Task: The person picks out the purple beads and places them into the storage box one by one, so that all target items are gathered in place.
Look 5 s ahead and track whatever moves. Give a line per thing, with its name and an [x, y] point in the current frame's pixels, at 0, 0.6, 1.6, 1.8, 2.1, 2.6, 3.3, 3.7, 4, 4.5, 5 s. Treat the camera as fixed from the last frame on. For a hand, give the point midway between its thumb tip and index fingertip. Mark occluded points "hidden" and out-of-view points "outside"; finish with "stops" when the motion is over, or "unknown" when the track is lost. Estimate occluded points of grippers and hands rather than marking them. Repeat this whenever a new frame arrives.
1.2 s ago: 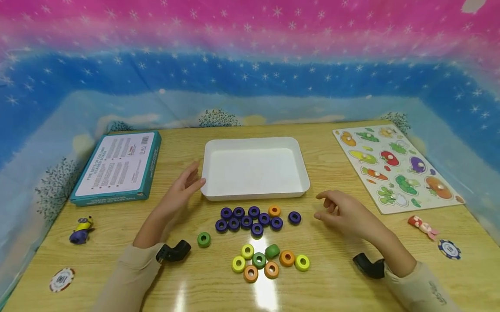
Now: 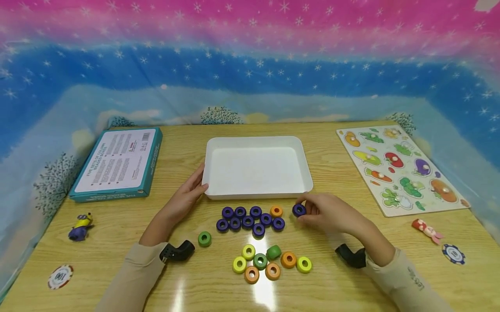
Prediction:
purple bead: [298, 210] [287, 177] [282, 182] stops
purple bead: [278, 224] [278, 224] [278, 224] [278, 224] [278, 224] [278, 224] [281, 230] [287, 209] [287, 186] [285, 166] [282, 168]
right hand: [299, 212] [287, 180] [282, 183] [284, 179] [288, 195] [284, 225] [283, 232] [289, 210] [289, 187] [285, 168] [282, 169]

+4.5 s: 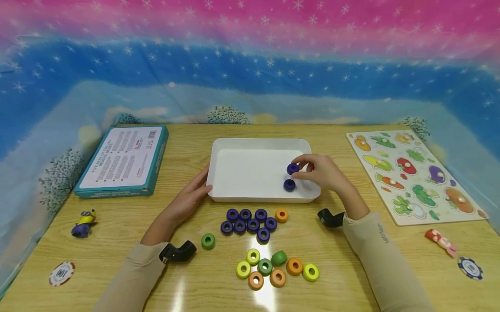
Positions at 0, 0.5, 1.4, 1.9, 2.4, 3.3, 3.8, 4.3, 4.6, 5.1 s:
purple bead: [270, 224] [270, 224] [270, 224] [270, 224] [270, 223] [271, 224] [294, 174] [294, 158] [291, 160] [289, 162]
right hand: [293, 170] [290, 171] [294, 162] [281, 206] [273, 224] [273, 225] [294, 176] [295, 159] stops

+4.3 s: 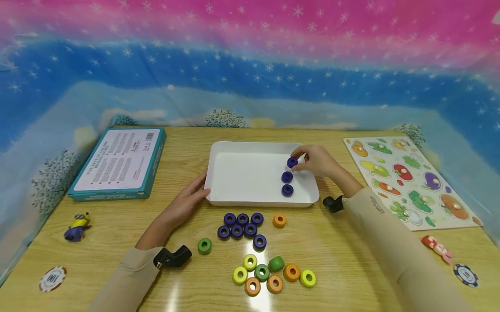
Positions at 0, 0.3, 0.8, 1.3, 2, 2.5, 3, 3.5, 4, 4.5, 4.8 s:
purple bead: [260, 242] [260, 242] [260, 242] [260, 242] [260, 242] [260, 242] [262, 246] [262, 245] [268, 206] [270, 185] [267, 188]
right hand: [293, 163] [290, 164] [290, 164] [295, 176] [272, 236] [262, 247] [263, 249] [263, 246] [270, 208] [270, 188] [267, 190]

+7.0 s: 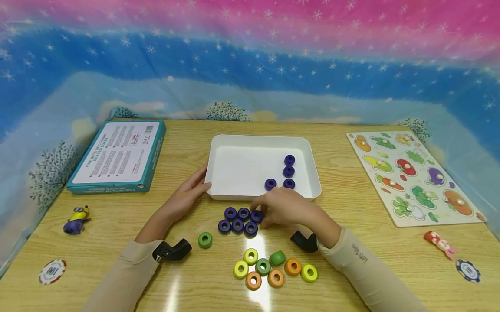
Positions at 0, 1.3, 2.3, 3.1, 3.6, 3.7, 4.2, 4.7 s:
purple bead: [257, 216] [276, 176] [272, 172] stops
purple bead: [251, 228] [251, 228] [251, 228] [251, 228] [251, 228] [251, 228] [252, 239] [259, 222]
right hand: [259, 220] [278, 178] [274, 173] [272, 173] [257, 228] [256, 231] [253, 242] [259, 225]

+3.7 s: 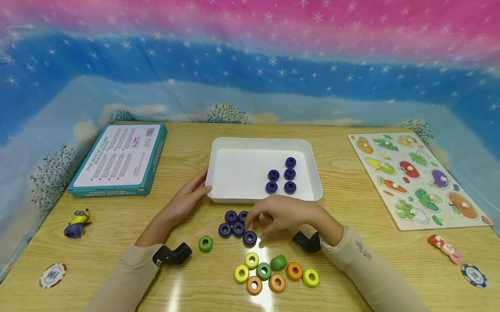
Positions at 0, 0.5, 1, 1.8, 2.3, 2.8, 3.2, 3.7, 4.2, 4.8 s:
purple bead: [250, 237] [251, 243] [258, 226] [284, 162] [276, 162] stops
right hand: [256, 234] [253, 245] [260, 229] [286, 165] [278, 164] [278, 164] [289, 161] [279, 207] [254, 218] [244, 223]

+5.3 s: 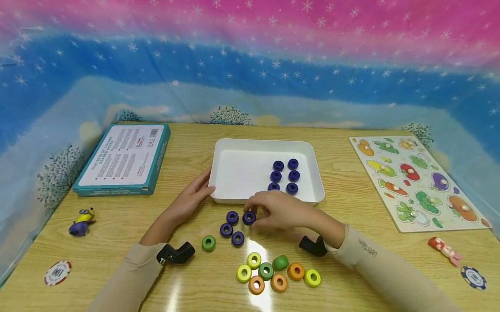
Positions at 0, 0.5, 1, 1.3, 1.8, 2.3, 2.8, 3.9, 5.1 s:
purple bead: [249, 218] [256, 183] [258, 188] stops
purple bead: [237, 238] [237, 238] [237, 238] [237, 238] [237, 238] [237, 238] [237, 238] [245, 228] [257, 175]
right hand: [250, 218] [256, 186] [259, 190] [262, 191] [260, 190] [261, 185] [248, 231] [251, 226] [262, 175]

